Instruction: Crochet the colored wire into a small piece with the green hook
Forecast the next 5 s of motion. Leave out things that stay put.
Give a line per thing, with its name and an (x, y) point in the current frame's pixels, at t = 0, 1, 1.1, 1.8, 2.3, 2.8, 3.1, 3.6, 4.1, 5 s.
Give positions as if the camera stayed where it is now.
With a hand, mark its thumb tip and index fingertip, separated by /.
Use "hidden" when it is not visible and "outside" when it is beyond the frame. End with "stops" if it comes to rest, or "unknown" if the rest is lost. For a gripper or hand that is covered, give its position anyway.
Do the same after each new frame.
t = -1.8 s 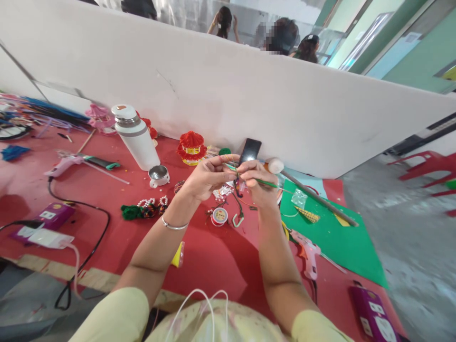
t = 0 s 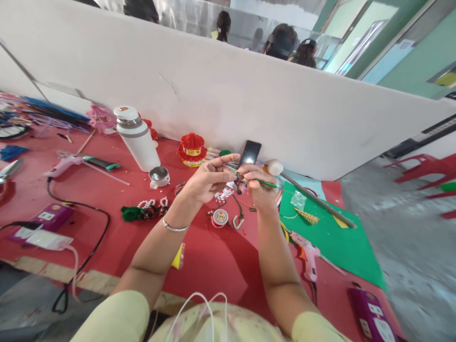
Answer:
left hand: (237, 177)/(239, 159) (231, 182)/(242, 165) (231, 180)/(241, 164) (234, 175)/(238, 160) (239, 172)/(236, 153) (242, 174)/(239, 153) (237, 181)/(240, 160) (236, 178)/(239, 161) (234, 178)/(238, 164) (232, 179)/(235, 171)
right hand: (249, 186)/(243, 180) (254, 189)/(246, 187) (250, 193)/(244, 189) (251, 181)/(242, 179) (249, 170)/(244, 168) (250, 172)/(245, 169) (258, 171)/(249, 173) (257, 170)/(249, 173) (256, 171)/(248, 175) (251, 170)/(245, 176)

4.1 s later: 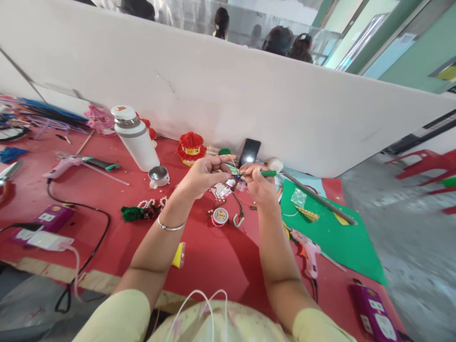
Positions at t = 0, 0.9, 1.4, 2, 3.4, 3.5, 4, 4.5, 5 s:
green crochet hook: (261, 173) (260, 173) (260, 173) (260, 174) (251, 178) (252, 176) (252, 175) (246, 183) (248, 186)
small colored wire crochet piece: (237, 179) (235, 178) (236, 179) (236, 179) (227, 170) (227, 170) (227, 171) (226, 169) (229, 168)
left hand: (233, 177)/(237, 163) (231, 177)/(234, 169) (232, 177)/(232, 173) (231, 176)/(229, 175) (222, 168)/(226, 165) (222, 168)/(226, 167) (222, 169)/(225, 168) (221, 166)/(226, 162) (226, 166)/(227, 153)
right hand: (254, 169)/(247, 173) (250, 169)/(244, 174) (251, 168)/(245, 174) (249, 170)/(243, 176) (235, 170)/(231, 171) (237, 167)/(232, 170) (239, 168)/(232, 172) (230, 175)/(224, 173) (231, 176)/(227, 169)

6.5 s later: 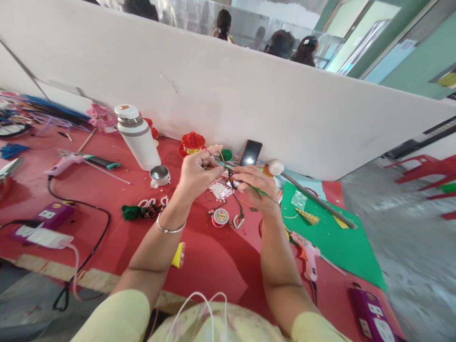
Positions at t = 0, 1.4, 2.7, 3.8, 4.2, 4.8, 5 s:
green crochet hook: (254, 189) (246, 189) (258, 187) (261, 188) (266, 184) (258, 184) (246, 188)
left hand: (225, 170)/(225, 153) (240, 169)/(235, 150) (234, 170)/(231, 152) (226, 176)/(234, 158) (230, 177)/(236, 160) (239, 170)/(236, 155) (240, 167)/(232, 151)
right hand: (238, 188)/(232, 178) (233, 180)/(234, 170) (243, 187)/(239, 173) (246, 192)/(239, 182) (258, 183)/(244, 180) (246, 180)/(239, 170) (232, 181)/(233, 170)

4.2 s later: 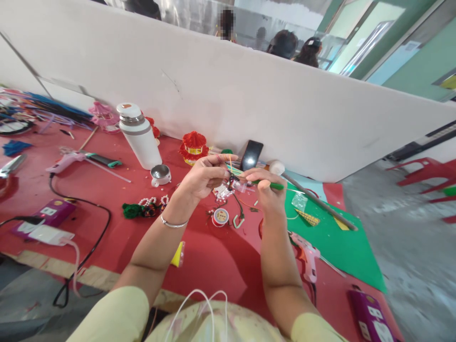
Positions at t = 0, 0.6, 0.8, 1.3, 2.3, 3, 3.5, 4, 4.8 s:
green crochet hook: (266, 184) (258, 184) (247, 188) (260, 185) (263, 182) (254, 186) (258, 184) (264, 186) (261, 179)
small colored wire crochet piece: (233, 180) (238, 175) (235, 173) (237, 176) (242, 177) (237, 171) (239, 176) (234, 178) (243, 173)
left hand: (230, 177)/(237, 160) (240, 170)/(237, 155) (241, 167)/(233, 151) (238, 169)/(235, 155) (243, 176)/(242, 160) (242, 170)/(236, 151) (239, 170)/(238, 160) (234, 173)/(237, 162) (247, 175)/(241, 158)
right hand: (258, 184)/(245, 180) (247, 180)/(240, 170) (233, 181)/(234, 170) (248, 183)/(244, 172) (256, 183)/(244, 175) (239, 176)/(236, 167) (246, 184)/(244, 170) (249, 189)/(246, 176) (252, 177)/(246, 168)

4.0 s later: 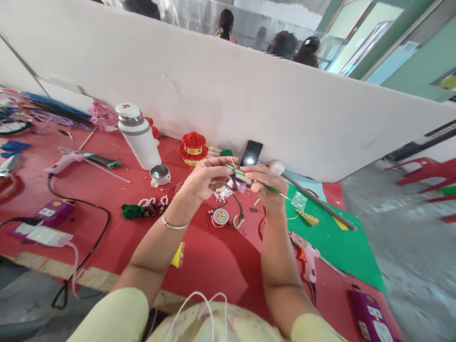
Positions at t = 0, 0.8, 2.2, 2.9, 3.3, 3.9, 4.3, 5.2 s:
green crochet hook: (264, 186) (261, 179) (265, 178) (266, 181) (264, 184) (245, 195) (247, 190) (245, 197)
small colored wire crochet piece: (234, 178) (242, 174) (238, 177) (236, 178) (235, 177) (231, 173) stops
left hand: (234, 173)/(237, 162) (247, 175)/(241, 158) (236, 175)/(239, 168) (236, 176)/(234, 178) (231, 173)/(225, 182) (234, 166)/(233, 158) (237, 167)/(235, 157) (239, 166)/(236, 157)
right hand: (249, 189)/(246, 176) (251, 177)/(246, 168) (262, 173)/(252, 177) (254, 173)/(246, 178) (247, 176)/(240, 180) (227, 185)/(229, 176) (232, 179)/(233, 171) (232, 183)/(232, 174)

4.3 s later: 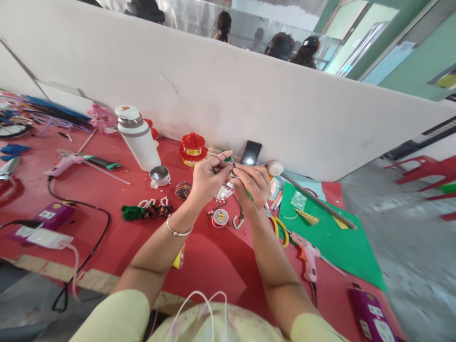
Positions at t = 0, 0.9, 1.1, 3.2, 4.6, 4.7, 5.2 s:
green crochet hook: (246, 190) (245, 197) (250, 188) hidden (260, 187) (262, 188) (265, 189)
left hand: (236, 168)/(234, 158) (238, 167)/(235, 158) (236, 166)/(231, 158) (240, 169)/(236, 160) (229, 169)/(229, 162) (229, 171)/(230, 164) (230, 174)/(231, 168)

